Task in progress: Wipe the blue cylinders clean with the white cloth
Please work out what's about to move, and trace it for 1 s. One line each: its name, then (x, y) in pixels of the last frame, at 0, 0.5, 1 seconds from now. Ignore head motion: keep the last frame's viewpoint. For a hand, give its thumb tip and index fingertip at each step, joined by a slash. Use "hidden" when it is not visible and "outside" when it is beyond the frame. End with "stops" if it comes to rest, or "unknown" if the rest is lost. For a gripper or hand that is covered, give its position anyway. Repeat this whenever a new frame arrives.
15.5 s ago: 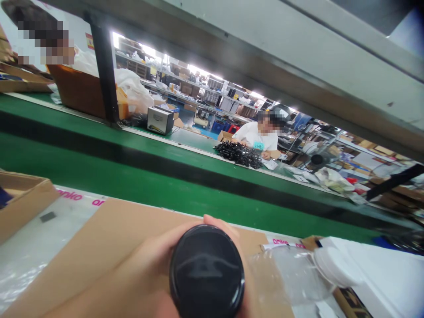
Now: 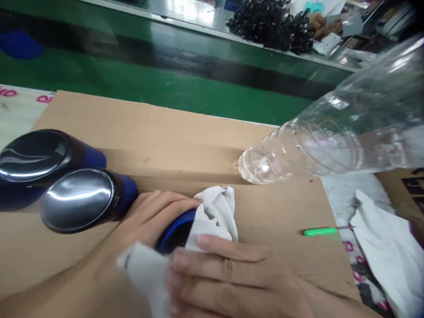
blue cylinder with black cap: (182, 237) (194, 254) (192, 265)
white cloth: (195, 243) (297, 222) (282, 300)
left hand: (179, 240)/(202, 214) (195, 265)/(208, 210) (210, 301)/(215, 220)
right hand: (206, 295)/(191, 274) (305, 231)/(297, 182) (324, 259)/(226, 271)

